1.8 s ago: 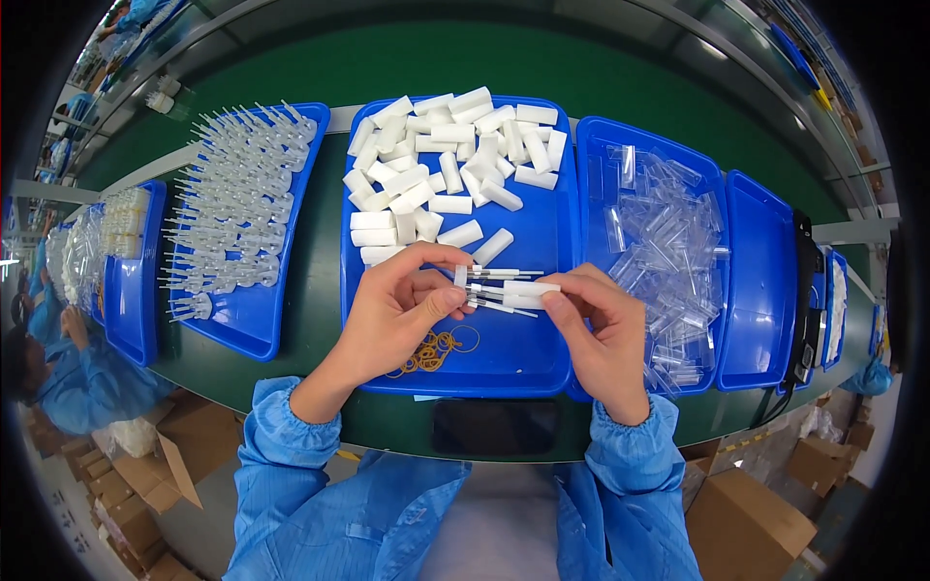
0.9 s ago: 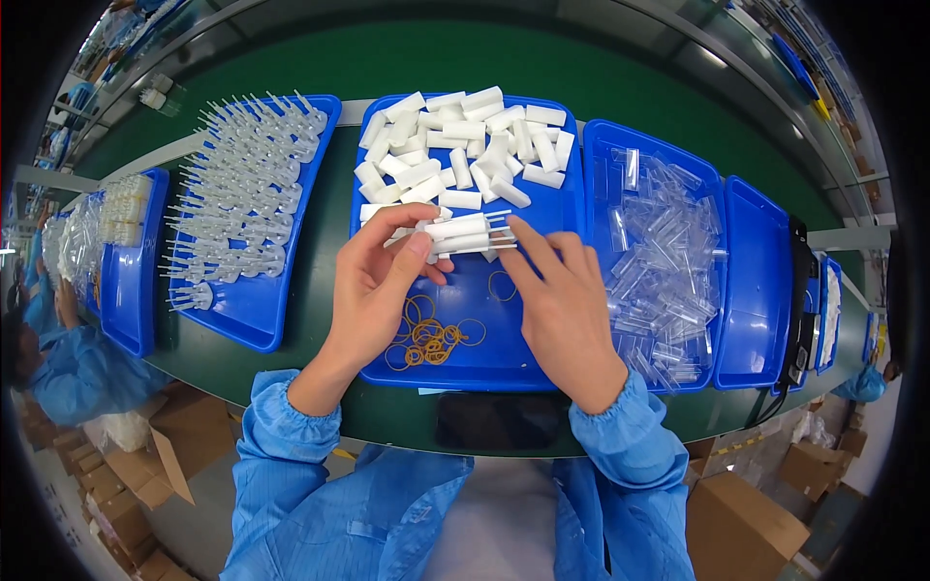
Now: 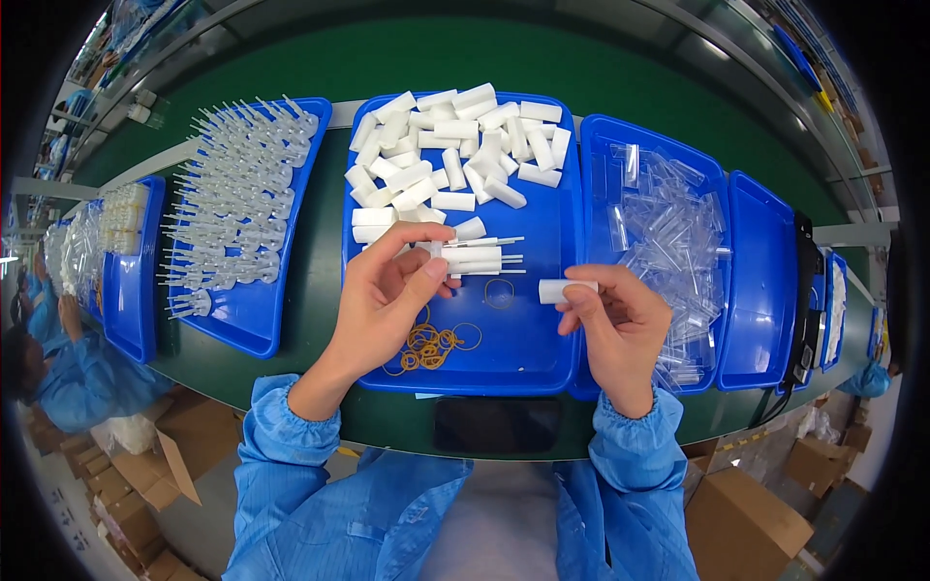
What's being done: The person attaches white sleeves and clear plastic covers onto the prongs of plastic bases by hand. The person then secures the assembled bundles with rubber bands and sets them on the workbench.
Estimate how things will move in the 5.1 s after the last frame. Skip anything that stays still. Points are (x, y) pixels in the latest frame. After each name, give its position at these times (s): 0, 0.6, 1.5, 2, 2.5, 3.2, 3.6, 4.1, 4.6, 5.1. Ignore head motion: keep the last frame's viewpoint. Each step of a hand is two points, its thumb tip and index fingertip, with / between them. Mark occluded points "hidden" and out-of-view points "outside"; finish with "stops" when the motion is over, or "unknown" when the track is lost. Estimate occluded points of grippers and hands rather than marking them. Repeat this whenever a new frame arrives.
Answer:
white pronged plastic base: (437, 259) (449, 270) (477, 292) (362, 224) (413, 240) (453, 267) (461, 281) (451, 270) (387, 236) (421, 247)
white sleeve: (472, 260) (485, 280) (502, 309) hidden hidden hidden hidden hidden hidden hidden
white sleeve: (567, 290) (563, 272) (508, 295) hidden hidden hidden hidden hidden hidden hidden
white sleeve: (466, 231) (466, 231) (466, 231) (467, 227) (529, 283) (548, 282) (541, 291) (486, 278) hidden hidden
white sleeve: (506, 193) (506, 193) (506, 193) (506, 193) (506, 193) (506, 193) (506, 193) (506, 193) (497, 199) (543, 284)
left hand: (441, 264)/(452, 236) (453, 282)/(459, 243) (477, 316)/(486, 270) (355, 211)/(376, 193) (414, 244)/(416, 206) (457, 295)/(460, 244) (464, 307)/(469, 256) (453, 293)/(457, 241) (382, 219)/(399, 201) (431, 255)/(437, 221)
right hand: (565, 291)/(564, 276) (577, 276)/(569, 259) (527, 312)/(529, 291) (481, 279)/(460, 239) (537, 297)/(529, 272) (558, 292)/(553, 269) (552, 299)/(546, 275) (519, 313)/(525, 276) (506, 215)/(501, 181) (541, 293)/(537, 276)

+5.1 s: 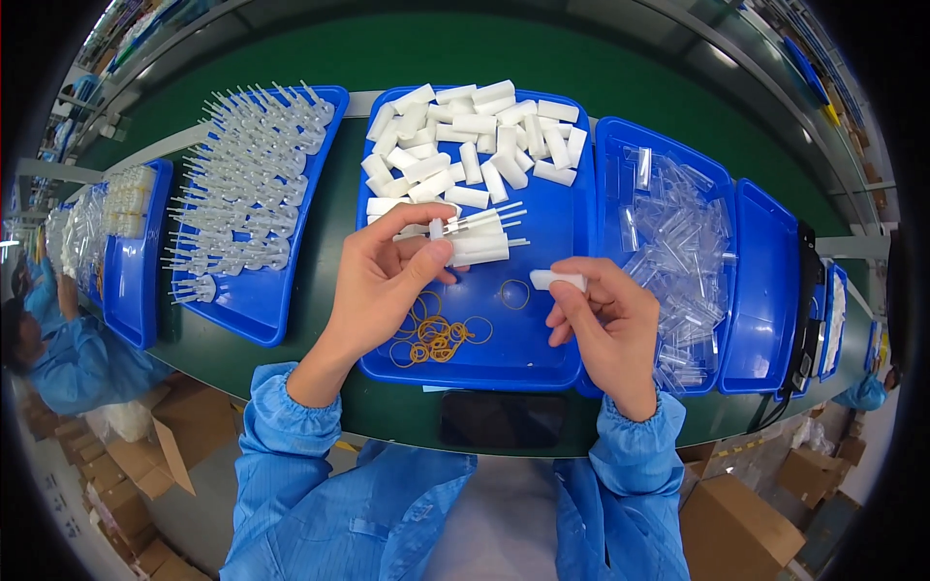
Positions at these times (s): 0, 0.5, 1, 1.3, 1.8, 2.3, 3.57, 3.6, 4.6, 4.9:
white pronged plastic base: (439, 238) (455, 254) (468, 263) (486, 283) (399, 219) (398, 210) (472, 264) (472, 264) (475, 271) (477, 271)
white sleeve: (558, 280) (574, 276) (558, 280) (517, 297) hidden hidden hidden hidden hidden hidden
white sleeve: (466, 196) (466, 196) (466, 196) (466, 196) (466, 196) (498, 242) (558, 283) (558, 284) (548, 287) (519, 287)
left hand: (450, 247)/(456, 213) (463, 272)/(473, 236) (476, 291)/(482, 240) (491, 310)/(500, 261) (408, 216)/(425, 190) (399, 210)/(406, 176) (477, 293)/(479, 241) (478, 293)/(479, 241) (483, 302)/(483, 247) (485, 304)/(485, 250)
right hand: (556, 289)/(552, 272) (581, 283)/(573, 267) (567, 293)/(559, 274) (530, 314)/(526, 280) (520, 243)/(517, 209) (519, 257)/(514, 238) (571, 291)/(564, 277) (570, 291)/(563, 277) (556, 302)/(554, 281) (541, 302)/(541, 282)

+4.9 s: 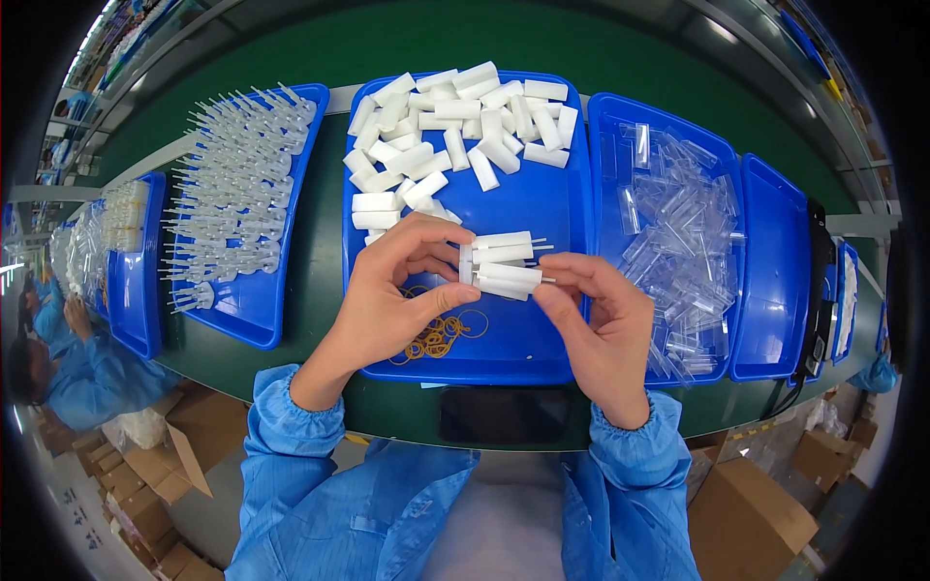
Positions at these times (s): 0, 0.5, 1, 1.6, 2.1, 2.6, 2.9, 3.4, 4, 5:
white pronged plastic base: (466, 263) (435, 243) (426, 247) (433, 257) (435, 264) (429, 271) (428, 273) (432, 276) (457, 278) (448, 271)
clear plastic cover: hidden hidden (626, 206) (572, 268) (535, 279) (528, 286) (530, 280) (520, 287) (518, 300) hidden
left hand: (477, 297)/(474, 241) (451, 266)/(461, 224) (443, 245)/(450, 225) (459, 264)/(472, 230) (470, 284)/(477, 246) (475, 293)/(479, 257) (468, 290)/(473, 256) (477, 302)/(480, 266) (454, 276)/(481, 235) (470, 279)/(485, 243)
right hand: (535, 293)/(534, 272) (632, 248)/(639, 227) (647, 216)/(647, 207) (600, 278)/(606, 250) (551, 296)/(553, 267) (543, 305)/(547, 275) (540, 301)/(550, 270) (536, 304)/(539, 269) (534, 323)/(544, 283) (628, 217)/(640, 208)

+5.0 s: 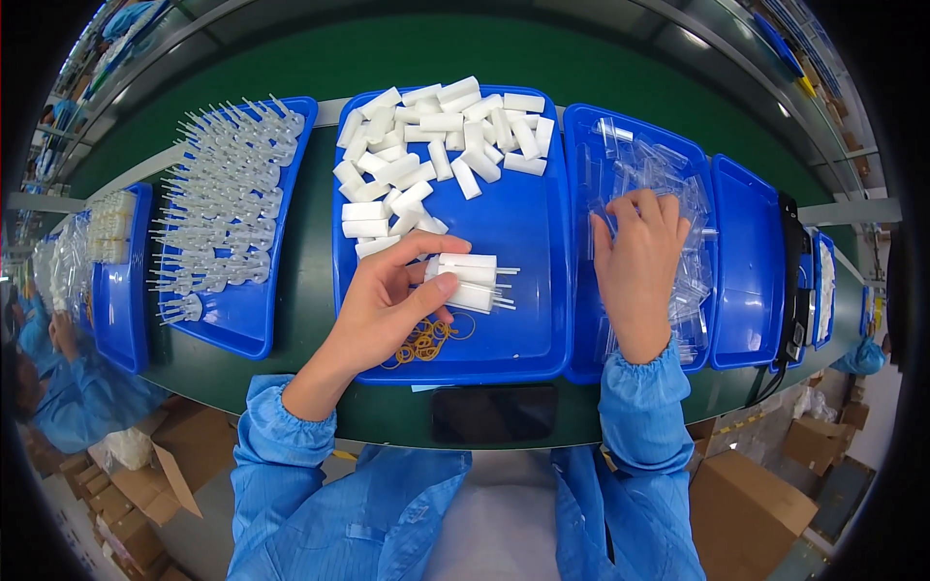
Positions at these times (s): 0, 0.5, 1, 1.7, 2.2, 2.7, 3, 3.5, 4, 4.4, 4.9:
white pronged plastic base: (434, 276) (428, 272) (430, 272) (421, 274) (427, 285) (424, 286) (424, 286) (429, 290) (437, 269) (459, 292) (430, 277)
clear plastic cover: hidden (567, 261) (536, 276) (527, 279) (519, 292) (518, 289) (517, 285) (500, 293) (519, 288) (496, 301) hidden
left hand: (456, 282)/(468, 248) (451, 281)/(462, 243) (459, 292)/(464, 252) (458, 294)/(462, 254) (468, 308)/(472, 270) (462, 303)/(468, 272) (460, 300)/(464, 270) (465, 310)/(471, 280) (425, 257)/(456, 232) (456, 289)/(483, 261) (447, 273)/(457, 257)
right hand: (602, 219)/(613, 211) (571, 262)/(574, 225) (550, 290)/(550, 264) (540, 290)/(537, 265) (528, 305)/(527, 277) (522, 304)/(525, 278) (520, 298)/(524, 272) (513, 304)/(512, 275) (525, 310)/(532, 271) (509, 327)/(512, 286) (639, 226)/(648, 214)

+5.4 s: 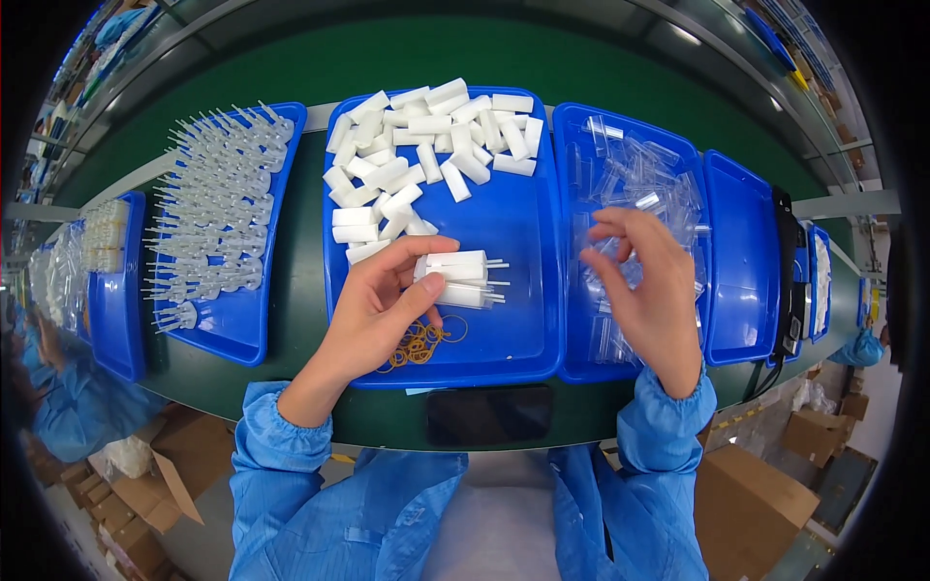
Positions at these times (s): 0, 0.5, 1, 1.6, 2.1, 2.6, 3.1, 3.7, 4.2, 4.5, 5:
white pronged plastic base: (421, 275) (416, 272) (412, 276) (417, 289) (416, 290) (423, 277) (448, 293) (417, 277) (419, 277) (416, 277) (419, 286)
clear plastic cover: (593, 247) (537, 298) (523, 269) (515, 289) (508, 284) (508, 290) (486, 306) hidden hidden hidden hidden
clear plastic cover: hidden hidden hidden hidden hidden hidden hidden hidden (582, 279) (534, 269) (527, 282)
left hand: (443, 280)/(458, 248) (441, 287)/(454, 247) (448, 298)/(454, 253) (453, 307)/(459, 273) (446, 305)/(456, 276) (433, 284)/(448, 244) (445, 293)/(471, 261) (438, 277)/(448, 247) (446, 287)/(457, 248) (448, 291)/(457, 249) (461, 307)/(469, 262)
right hand: (596, 257)/(599, 219) (539, 297)/(542, 268) (543, 284)/(541, 253) (522, 305)/(524, 275) (519, 297)/(521, 268) (515, 313)/(518, 272) (498, 332)/(500, 291) (619, 297)/(613, 270) (580, 293)/(584, 269) (557, 289)/(554, 255) (531, 301)/(527, 271)

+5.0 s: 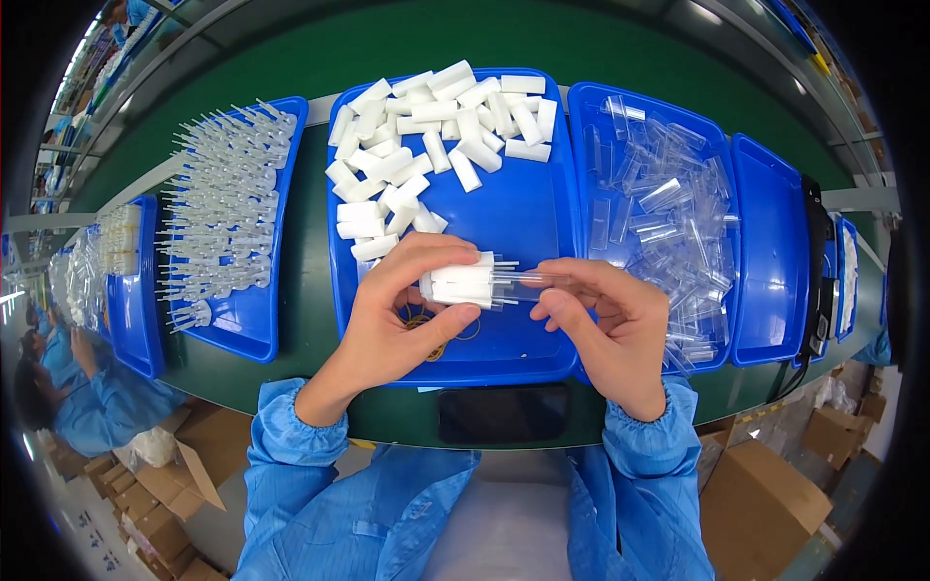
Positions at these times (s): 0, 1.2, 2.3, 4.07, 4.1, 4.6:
clear plastic cover: (542, 279) (519, 287) (531, 289) hidden hidden hidden
left hand: (472, 305)/(480, 257) (471, 309)/(476, 272) (428, 261)/(457, 216) (467, 297)/(460, 253) stops

